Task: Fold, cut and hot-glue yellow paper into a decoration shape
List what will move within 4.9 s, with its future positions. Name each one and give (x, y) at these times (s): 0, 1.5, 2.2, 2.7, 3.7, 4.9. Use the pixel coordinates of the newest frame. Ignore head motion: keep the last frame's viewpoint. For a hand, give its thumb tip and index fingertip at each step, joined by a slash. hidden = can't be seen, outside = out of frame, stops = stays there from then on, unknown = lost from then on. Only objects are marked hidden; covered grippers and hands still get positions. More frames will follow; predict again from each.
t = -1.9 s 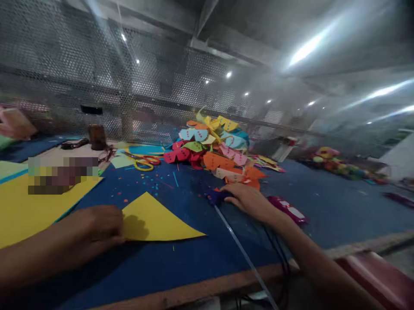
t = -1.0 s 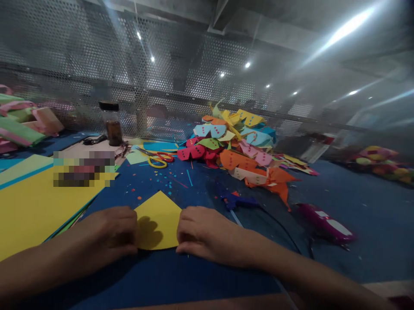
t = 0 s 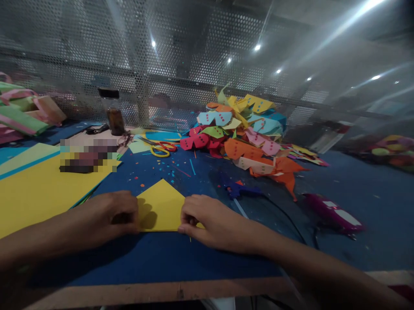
left hand: (139, 224)/(125, 228) (138, 218)/(126, 224) (148, 221)/(135, 227) (150, 221)/(139, 228) (148, 223)/(165, 234) (149, 226)/(170, 230)

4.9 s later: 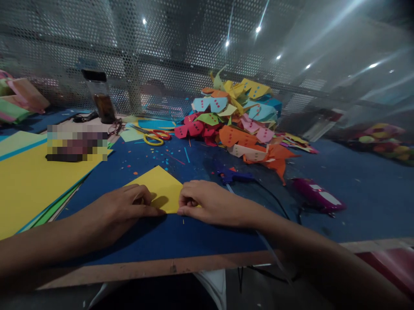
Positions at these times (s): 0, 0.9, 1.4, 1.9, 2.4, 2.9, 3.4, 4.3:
right hand: (179, 212)/(185, 212) (189, 212)/(195, 211) (196, 213)/(201, 211) (202, 212)/(205, 210) (207, 212)/(210, 211) (184, 213)/(187, 208) (170, 210)/(176, 210) (174, 210)/(179, 210)

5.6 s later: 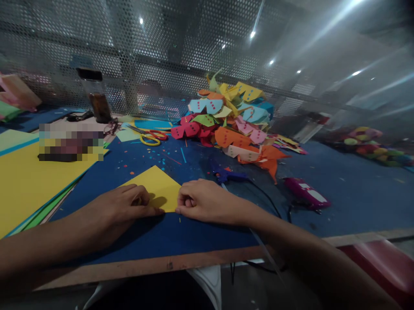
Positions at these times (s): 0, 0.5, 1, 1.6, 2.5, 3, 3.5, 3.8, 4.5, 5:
yellow folded paper triangle: (156, 191) (156, 192) (156, 191) (156, 191) (156, 192) (156, 191) (160, 181) stops
right hand: (183, 209)/(184, 212) (189, 209)/(192, 210) (194, 210)/(197, 208) (200, 211)/(203, 208) (200, 210)/(203, 196) (170, 214)/(174, 210) (173, 197)/(177, 196) (171, 195)/(174, 194) stops

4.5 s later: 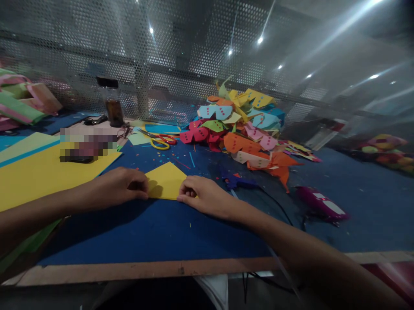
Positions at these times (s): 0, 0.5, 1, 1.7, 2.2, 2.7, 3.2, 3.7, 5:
left hand: (146, 194)/(143, 197) (138, 195)/(134, 197) (133, 194)/(128, 196) (119, 192)/(117, 197) (114, 191)/(110, 197) (104, 190)/(102, 195) (146, 195)/(142, 197) (148, 191)/(141, 196) (147, 198)/(171, 201)

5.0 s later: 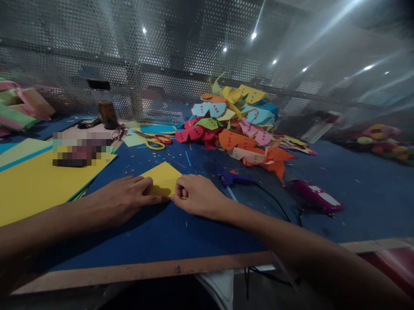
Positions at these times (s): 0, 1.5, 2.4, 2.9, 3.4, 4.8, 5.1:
right hand: (176, 194)/(179, 198) (192, 197)/(188, 198) (198, 197)/(196, 199) (197, 195)/(199, 198) (198, 196)/(200, 198) (211, 197)/(203, 199) (215, 196)/(203, 199)

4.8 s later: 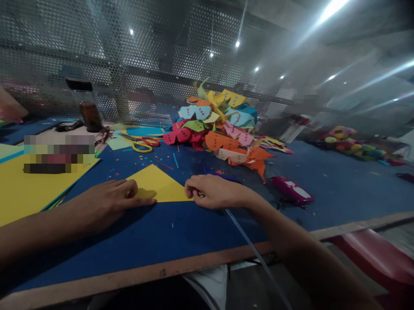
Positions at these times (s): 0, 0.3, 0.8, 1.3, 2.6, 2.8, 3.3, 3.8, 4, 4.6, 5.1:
left hand: (127, 197)/(155, 202) (128, 198)/(155, 202) (127, 198)/(154, 203) (128, 200)/(156, 203) (145, 197)/(145, 199) (144, 197)/(144, 200) (141, 196)/(143, 200) (137, 196)/(139, 200) (134, 197)/(137, 200) (130, 198)/(135, 199) (130, 196)/(126, 203)
right hand: (198, 196)/(190, 199) (201, 195)/(191, 199) (205, 195)/(190, 199) (183, 192)/(179, 195) (159, 196)/(161, 197) stops

